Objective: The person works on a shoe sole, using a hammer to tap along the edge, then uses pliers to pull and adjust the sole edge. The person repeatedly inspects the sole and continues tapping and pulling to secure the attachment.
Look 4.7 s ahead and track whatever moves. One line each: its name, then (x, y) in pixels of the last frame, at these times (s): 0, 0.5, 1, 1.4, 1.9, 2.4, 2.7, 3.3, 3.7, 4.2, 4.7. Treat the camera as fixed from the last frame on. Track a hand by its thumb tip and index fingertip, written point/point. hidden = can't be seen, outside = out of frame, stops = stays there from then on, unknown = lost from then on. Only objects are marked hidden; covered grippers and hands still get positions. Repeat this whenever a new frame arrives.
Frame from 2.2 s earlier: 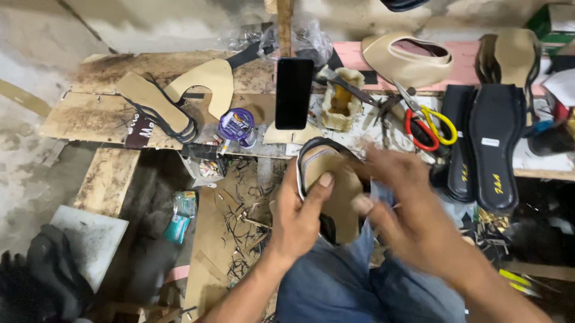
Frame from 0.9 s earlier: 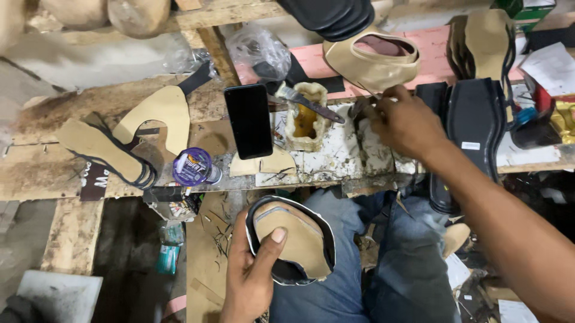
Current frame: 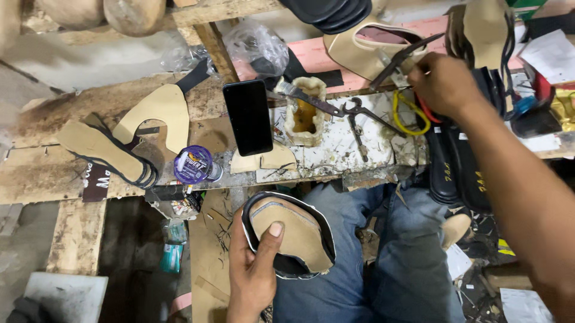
beige shoe on a wooden last: (289, 235) (293, 240) (291, 239) (334, 252) outside (349, 316) (311, 275) (317, 262) (317, 262) (326, 265) (324, 263)
hammer with black-wrapped handle: (424, 74) (410, 87) stops
dark metal pincers: (364, 122) (364, 109) (388, 107) (414, 256) outside (380, 297) (341, 257) (338, 243) (330, 246) (367, 246) (371, 240)
left hand: (275, 226)/(267, 205) (281, 230)/(272, 202) (277, 224)/(271, 195) (332, 255)/(322, 213) outside outside/(346, 303) (309, 285)/(304, 253) (316, 282)/(314, 222) (305, 240)/(321, 219) (325, 252)/(341, 230) (320, 248)/(316, 220)
right hand: (410, 71)/(417, 67) (349, 129)/(365, 112) (381, 107)/(383, 107) (418, 265)/(411, 265) outside outside/(388, 308) (358, 288)/(361, 268) (345, 270)/(347, 250) (327, 263)/(327, 251) (339, 250)/(343, 256) (362, 255)/(353, 245)

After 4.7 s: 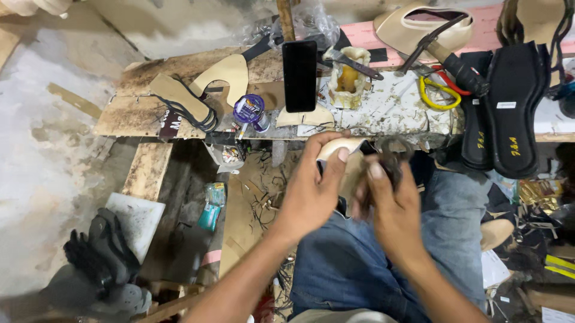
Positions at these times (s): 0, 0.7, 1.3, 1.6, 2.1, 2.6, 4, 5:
beige shoe on a wooden last: (344, 172) (360, 165) (341, 159) (343, 156) (350, 163) (353, 172) (354, 191) (406, 165)
hammer with black-wrapped handle: (451, 63) (451, 63) (447, 53) (456, 75) (466, 215) (418, 197) (359, 294) (359, 294)
dark metal pincers: (388, 169) hidden hidden hidden hidden hidden hidden (433, 314)
left hand: (342, 154)/(342, 140) (366, 130)/(366, 119) (335, 124)/(331, 117) (344, 133)/(340, 111) (352, 140)/(348, 114) (340, 159)/(327, 129) (307, 171)/(304, 150) (353, 220)/(344, 170)
right hand: (378, 176)/(372, 173) (437, 234)/(444, 211) (445, 58)/(464, 46) (447, 83)/(466, 65) (388, 187)/(396, 172) (381, 182)/(384, 177) (419, 221)/(416, 200) (432, 177)/(465, 128)

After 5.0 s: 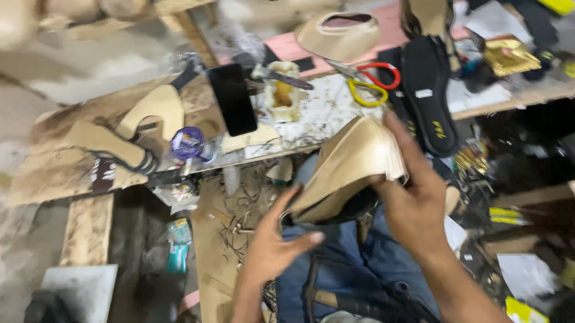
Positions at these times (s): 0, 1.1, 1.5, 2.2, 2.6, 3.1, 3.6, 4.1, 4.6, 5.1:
beige shoe on a wooden last: (349, 170) (324, 203) (328, 219) (302, 166) (286, 166) (339, 239) (341, 256) (348, 262) (313, 202) (299, 223)
left hand: (314, 233)/(295, 186) (320, 225)/(296, 187) (315, 221)/(301, 205) (289, 194)/(287, 170) (286, 196)/(279, 173) (318, 248)/(323, 227) (305, 220)/(318, 223) (318, 226)/(323, 222) (337, 239)/(349, 230) (322, 239)/(322, 198)
right hand: (371, 179)/(388, 128) (356, 214)/(344, 177) (366, 252)/(363, 187) (341, 236)/(354, 195) (329, 242)/(340, 194) (364, 213)/(350, 190) (374, 218)/(360, 213) (374, 220)/(361, 210) (349, 201)/(340, 181) (342, 219)/(325, 209)

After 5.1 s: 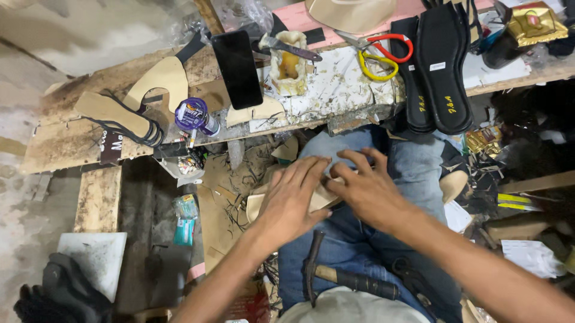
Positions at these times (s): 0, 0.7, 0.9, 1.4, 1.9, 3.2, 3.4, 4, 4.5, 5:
beige shoe on a wooden last: (301, 196) (310, 180) (316, 179) (312, 179) (313, 183) (330, 172) (332, 171) (320, 168) (339, 169) (324, 170)
dark metal pincers: (415, 285) (404, 280) (380, 222) (328, 172) (344, 178) (333, 198) (327, 195) (311, 198) (331, 193) (341, 200)
left hand: (323, 212)/(325, 170) (312, 175)/(292, 147) (320, 177)/(298, 148) (318, 182)/(301, 150) (309, 174)/(301, 161) (310, 206)/(302, 180) (310, 205)/(303, 180) (299, 189)/(294, 167) (315, 191)/(304, 167) (304, 181)/(295, 165)
right hand: (344, 194)/(328, 182) (402, 287)/(413, 277) (370, 231)/(377, 227) (344, 180)/(343, 170) (349, 190)/(350, 180) (339, 211)/(345, 201) (340, 207)/(347, 195) (329, 204)/(326, 193) (346, 202)/(349, 193) (356, 210)/(353, 200)

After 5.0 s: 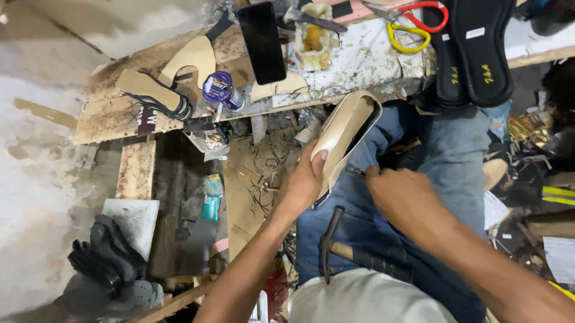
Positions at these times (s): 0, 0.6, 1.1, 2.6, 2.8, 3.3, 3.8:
beige shoe on a wooden last: (345, 145) (354, 146) (378, 197) (351, 122) (347, 136) (341, 130) (383, 169)
dark metal pincers: (359, 172) (348, 175) (370, 242) stops
left hand: (324, 155)/(315, 141) (332, 177)/(324, 141) (339, 220)/(344, 174) (289, 130)/(305, 109) (310, 131)/(332, 118) (325, 136)/(326, 122) (356, 152)/(373, 131)
right hand: (376, 186)/(373, 175) (354, 191)/(364, 188) (410, 226)/(394, 186) (394, 196)/(415, 149) (365, 207)/(398, 147) (367, 201)/(394, 146) (415, 204)/(411, 184)

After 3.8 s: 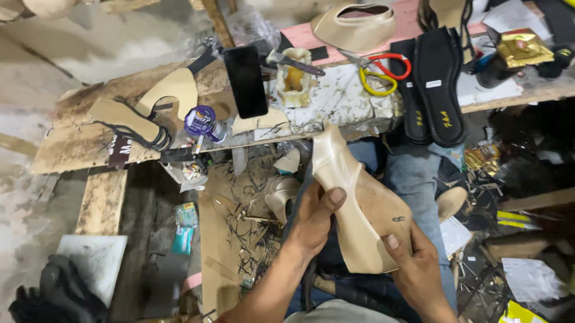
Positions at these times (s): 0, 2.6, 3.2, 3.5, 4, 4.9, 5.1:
beige shoe on a wooden last: (359, 205) hidden outside (571, 202) (320, 199) (330, 190) (332, 187)
dark metal pincers: (349, 273) (349, 273) (349, 273) (349, 273) (355, 270) (362, 155) (359, 136)
left hand: (335, 191)/(349, 169) (243, 180)/(249, 181) (250, 186)/(256, 181) (372, 192)/(369, 172) (334, 187)/(317, 148) (333, 162)/(334, 146) (335, 163)/(336, 145)

